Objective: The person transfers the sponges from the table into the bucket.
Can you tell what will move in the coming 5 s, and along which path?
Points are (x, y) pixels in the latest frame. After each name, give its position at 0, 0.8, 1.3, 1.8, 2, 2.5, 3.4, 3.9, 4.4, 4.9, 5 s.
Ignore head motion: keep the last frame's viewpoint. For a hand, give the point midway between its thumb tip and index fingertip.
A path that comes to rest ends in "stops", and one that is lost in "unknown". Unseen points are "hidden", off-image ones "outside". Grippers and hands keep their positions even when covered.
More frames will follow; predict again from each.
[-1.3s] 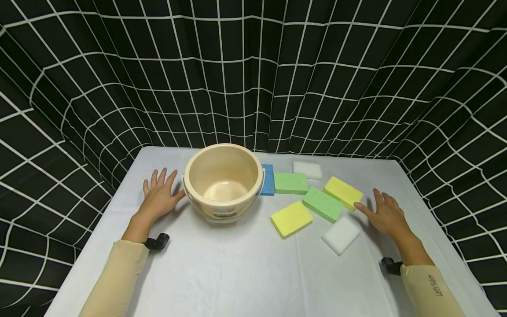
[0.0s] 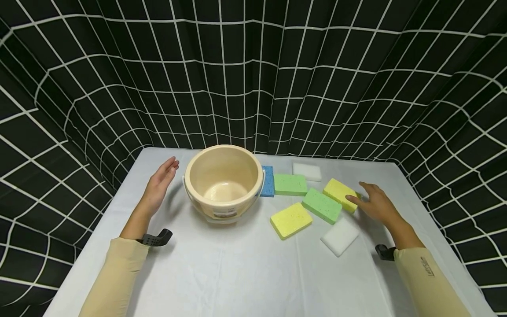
yellow sponge: (341, 195) (341, 195) (340, 195) (340, 195) (340, 194) (339, 184) (328, 159) (312, 147) (286, 139) (262, 141) (258, 142)
left hand: (180, 163) (192, 164) stops
right hand: (359, 189) (345, 188) (341, 189) (341, 189) (341, 187) (341, 177) (329, 154) (312, 143) (286, 136) (261, 139) (256, 140)

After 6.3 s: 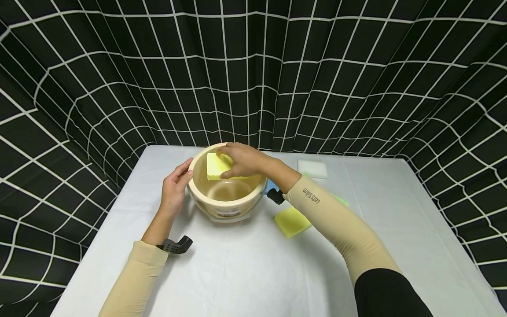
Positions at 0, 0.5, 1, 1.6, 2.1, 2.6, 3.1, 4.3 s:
yellow sponge: (226, 166) (226, 173) (225, 179) (228, 184) (230, 191) stops
right hand: (223, 165) (223, 172) (222, 179) (225, 184) (228, 187) (226, 185) (224, 177) (292, 147)

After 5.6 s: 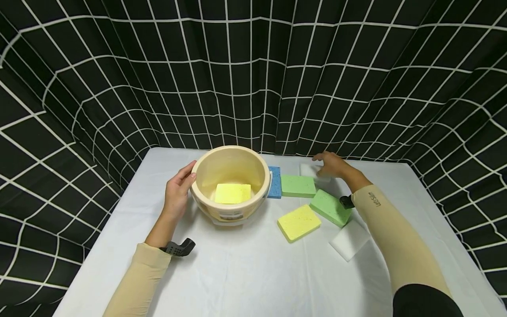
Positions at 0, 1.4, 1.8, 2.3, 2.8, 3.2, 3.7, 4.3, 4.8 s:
white sponge: (314, 172) (314, 172) (316, 171) (320, 168) (320, 165) (318, 159) (311, 150) (293, 146) (279, 143)
right hand: (321, 167) (319, 170) (320, 171) (324, 168) (324, 163) (321, 158) (314, 148) (296, 146) (282, 144)

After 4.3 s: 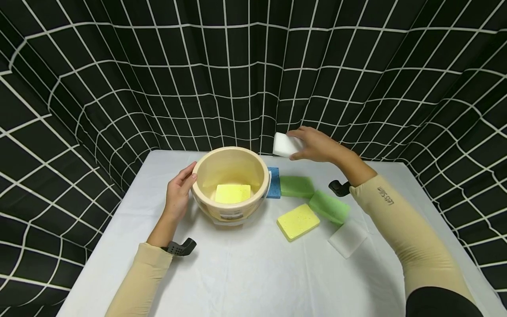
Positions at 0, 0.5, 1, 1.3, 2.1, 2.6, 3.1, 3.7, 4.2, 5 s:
white sponge: (291, 146) (277, 143) (260, 147) (252, 150) (235, 162) (231, 170) (231, 175) (227, 180) (228, 184) (232, 190)
right hand: (293, 147) (280, 145) (263, 148) (254, 152) (238, 162) (234, 170) (232, 174) (229, 180) (230, 185) (229, 186)

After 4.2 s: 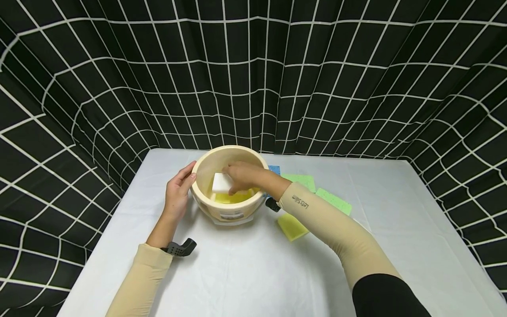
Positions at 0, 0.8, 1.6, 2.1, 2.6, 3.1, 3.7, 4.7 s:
right hand: (230, 184) (230, 185) (246, 165) (288, 172) (318, 185) (327, 199) (328, 200) (329, 192)

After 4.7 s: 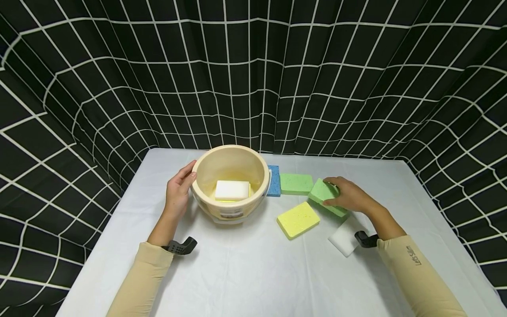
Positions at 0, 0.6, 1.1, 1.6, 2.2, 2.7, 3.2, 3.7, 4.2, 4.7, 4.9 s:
green sponge: (328, 199) (323, 190) (319, 180) (312, 166) (295, 151) (271, 152) (250, 154) (235, 165) (231, 176) stops
right hand: (328, 192) (323, 185) (320, 175) (312, 162) (295, 148) (268, 150) (247, 152) (232, 164) (229, 177) (229, 179) (228, 182)

